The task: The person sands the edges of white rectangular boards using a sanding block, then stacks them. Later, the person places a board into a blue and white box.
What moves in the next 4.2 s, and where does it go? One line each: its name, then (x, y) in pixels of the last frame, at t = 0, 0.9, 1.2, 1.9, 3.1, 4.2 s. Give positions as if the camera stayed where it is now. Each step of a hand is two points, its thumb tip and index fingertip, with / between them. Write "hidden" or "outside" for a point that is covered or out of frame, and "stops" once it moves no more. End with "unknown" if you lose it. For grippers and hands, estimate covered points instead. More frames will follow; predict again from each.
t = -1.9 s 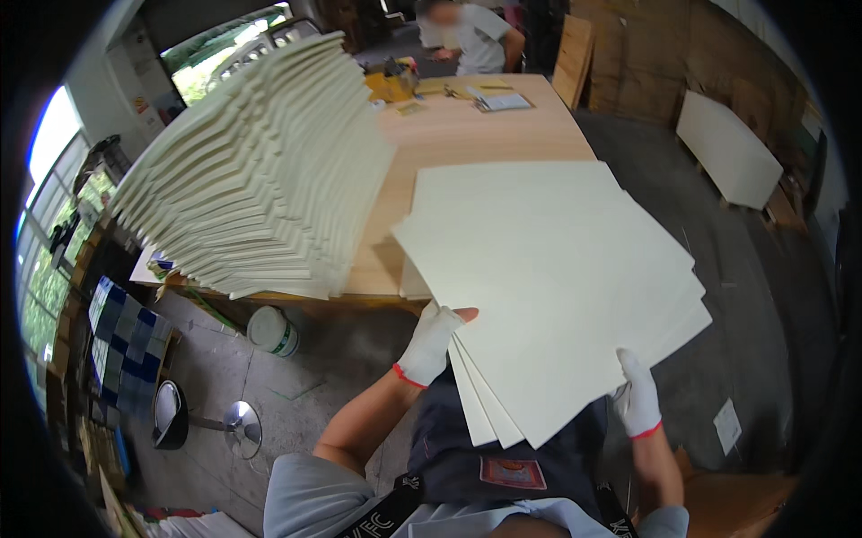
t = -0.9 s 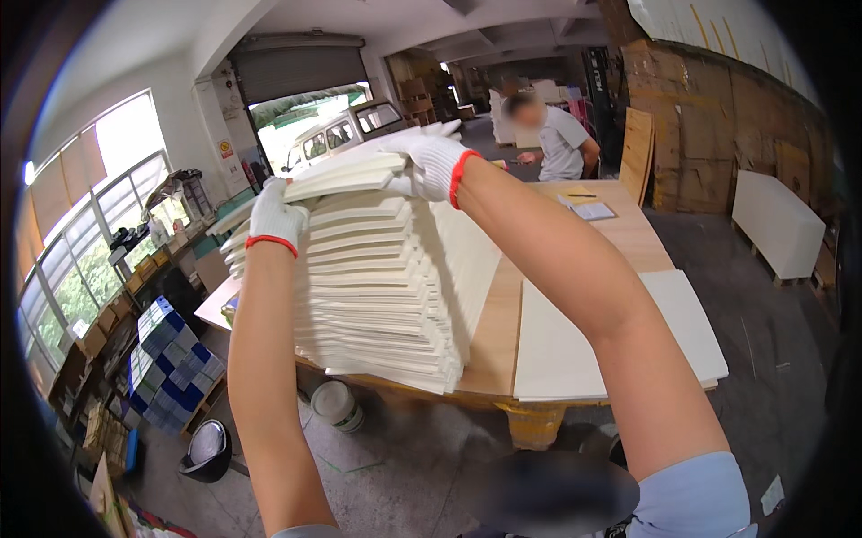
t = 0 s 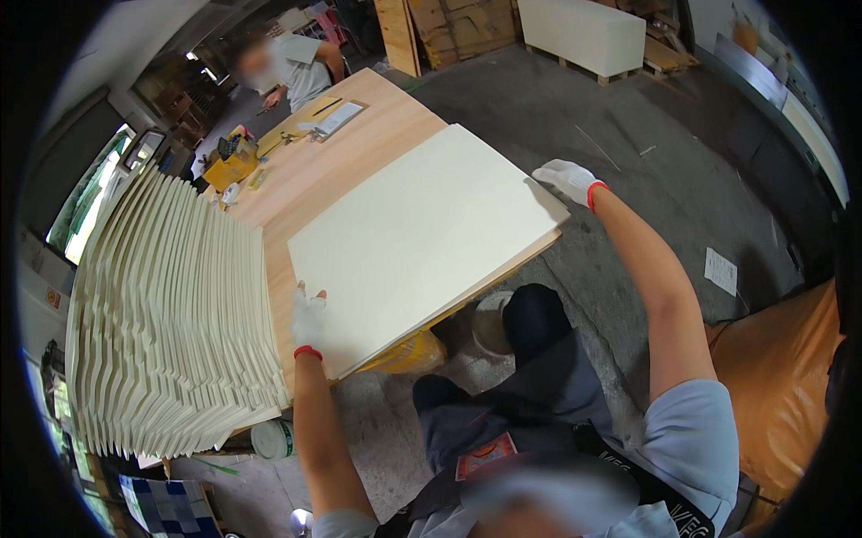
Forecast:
stack of white sheets: (418, 242) (474, 261) (482, 279) (366, 146) (409, 239) (416, 227)
left hand: (322, 298)/(300, 284) (373, 392)/(400, 396) (379, 333)/(401, 325) (245, 281)/(230, 260) (312, 293)/(285, 289) (494, 220)/(498, 206)
right hand: (536, 176)/(542, 173) (571, 182)/(573, 185) (598, 195)/(593, 198) (547, 102)/(545, 85) (497, 194)/(524, 199) (522, 182)/(530, 197)

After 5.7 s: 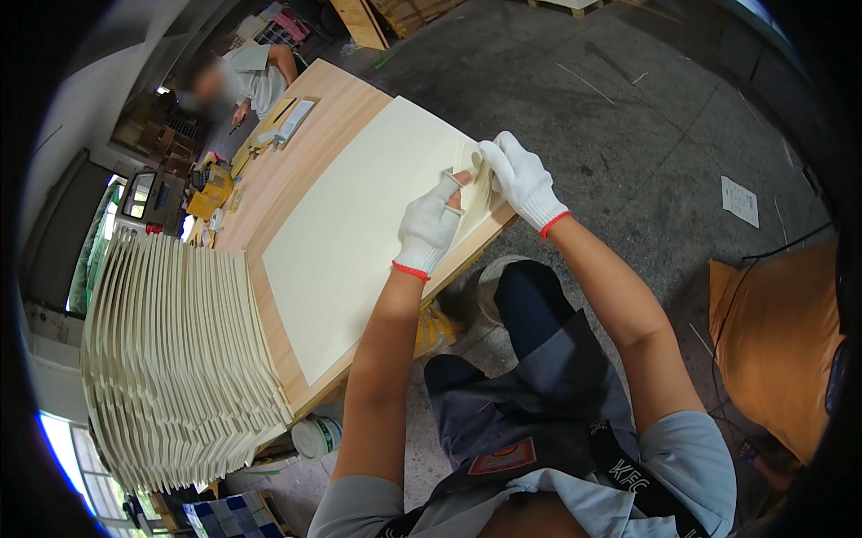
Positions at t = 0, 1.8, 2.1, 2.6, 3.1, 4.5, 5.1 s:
stack of white sheets: (366, 229) (464, 244) stops
left hand: (461, 191)/(462, 172) (471, 180)/(463, 153) (472, 184)/(461, 165) (476, 198)/(466, 177) (477, 200)/(469, 177) (480, 201)/(473, 178) (480, 211)/(486, 180)
right hand: (485, 146)/(493, 159) (496, 184)/(521, 179) (479, 157)/(493, 158) (491, 151)/(494, 158) (494, 154)/(494, 156) (494, 152)/(497, 162) (515, 156)/(523, 156)

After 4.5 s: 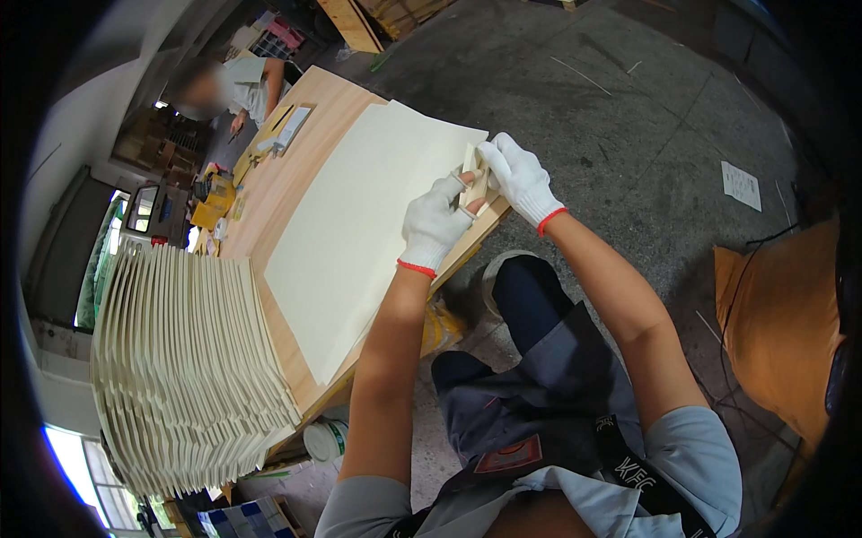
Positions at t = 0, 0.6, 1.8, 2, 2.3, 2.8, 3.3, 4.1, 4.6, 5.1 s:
fanned bunch of white sheets: (364, 226) (363, 226) (361, 223) (362, 226) (361, 229) (361, 227) (348, 223) (358, 221) (99, 340) (106, 378)
left hand: (475, 196)/(467, 174) (476, 205)/(479, 174) (473, 198)/(460, 177) (473, 198)/(460, 178) (474, 196)/(459, 180) (486, 240)/(483, 215) (470, 276)/(455, 262) (312, 294)/(316, 285) (128, 453)/(125, 441) (127, 451)/(129, 447)
right hand: (485, 147)/(490, 156) (507, 150)/(516, 149) (490, 146)/(496, 163) (490, 146)/(494, 164) (492, 146)/(495, 161) (485, 135)/(507, 141) (395, 197)/(394, 200) (463, 162)/(458, 161) (167, 144)/(175, 149) (96, 344)/(104, 352)

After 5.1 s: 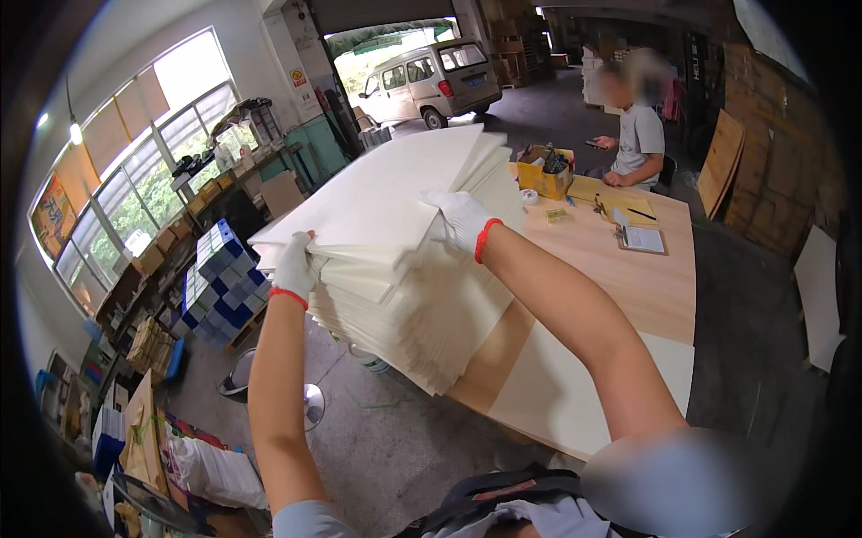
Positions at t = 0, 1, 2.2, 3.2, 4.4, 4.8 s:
wire-framed eyeglasses: hidden hidden (200, 299) (277, 292) (341, 261) (334, 247)
left hand: (303, 230)/(308, 229) (270, 506)/(280, 478) (177, 311)/(176, 308) (273, 286)/(277, 290) (329, 259)/(342, 260) (328, 262)/(337, 257)
right hand: (422, 191)/(412, 194) (501, 414)/(534, 424) (226, 281)/(223, 290) (294, 277)/(296, 281) (329, 266)/(348, 263) (331, 255)/(340, 242)

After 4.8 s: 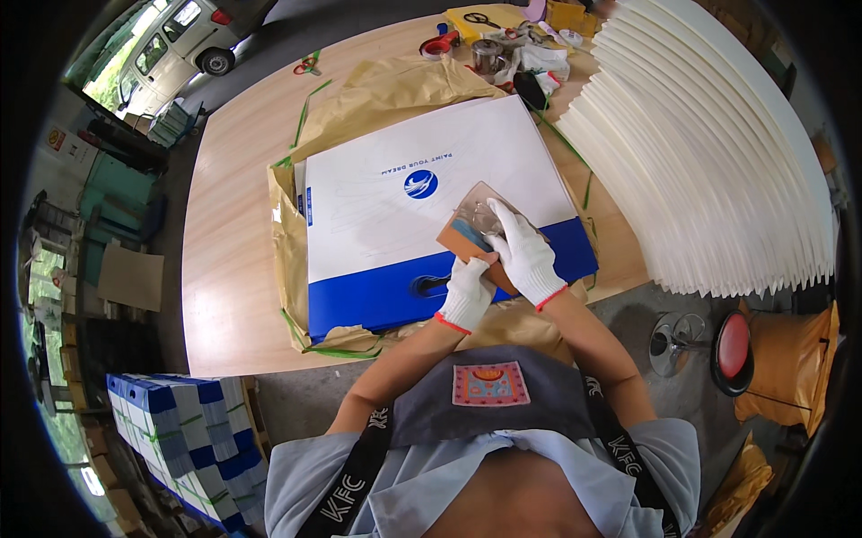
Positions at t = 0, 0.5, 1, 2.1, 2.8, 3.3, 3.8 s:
brown glasses case: (482, 235) (491, 237) (576, 183) (570, 156) stops
blue and white paper sleeve: (424, 213) (424, 213) (424, 213) (424, 213) (424, 213) (424, 213) (443, 216)
left hand: (488, 254)/(481, 234) (463, 233)/(483, 221) (489, 225)/(504, 212) (486, 259)/(495, 234) (506, 269)/(515, 240) (511, 267)/(517, 238) (459, 310)/(456, 286)
right hand: (492, 239)/(497, 201) (555, 221)/(543, 198) (599, 200)/(582, 196) (723, 284)/(723, 284) (723, 292)/(724, 291) (712, 292)/(712, 290) (639, 340)/(639, 333)

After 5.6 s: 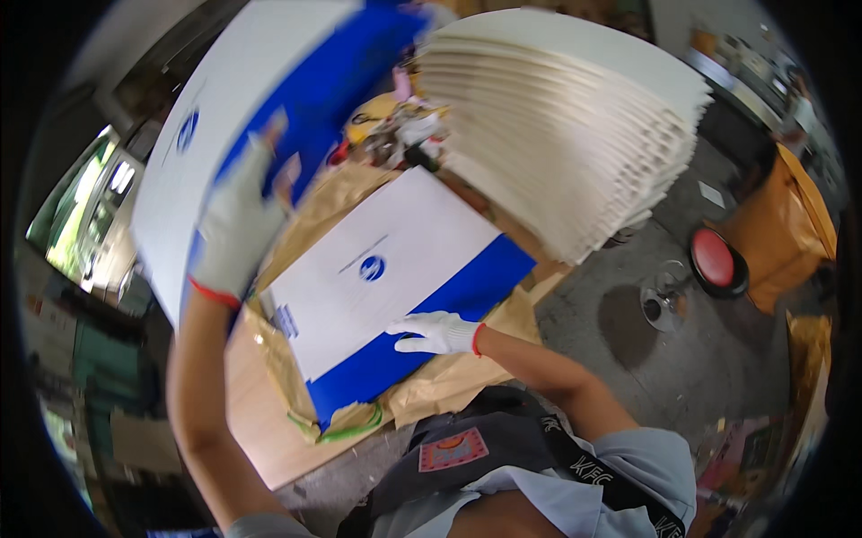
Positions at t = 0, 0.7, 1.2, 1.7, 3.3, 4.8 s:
blue and white paper sleeve: (236, 121) (337, 284) (336, 289) (293, 331) (349, 330) (362, 343)
thin bundle of white sheets: (579, 43) (557, 43) (521, 49) (432, 349) (512, 336) hidden
left hand: (262, 183)/(258, 136) (399, 286)/(398, 265) (385, 286)/(392, 265) (366, 338)/(355, 310) (420, 325)/(426, 290) (312, 415)/(312, 411)
right hand: (400, 347)/(392, 327) (671, 109)/(670, 99) (489, 124)/(493, 109) (353, 464)/(353, 454) (561, 343)/(558, 330) (410, 419)/(416, 435)

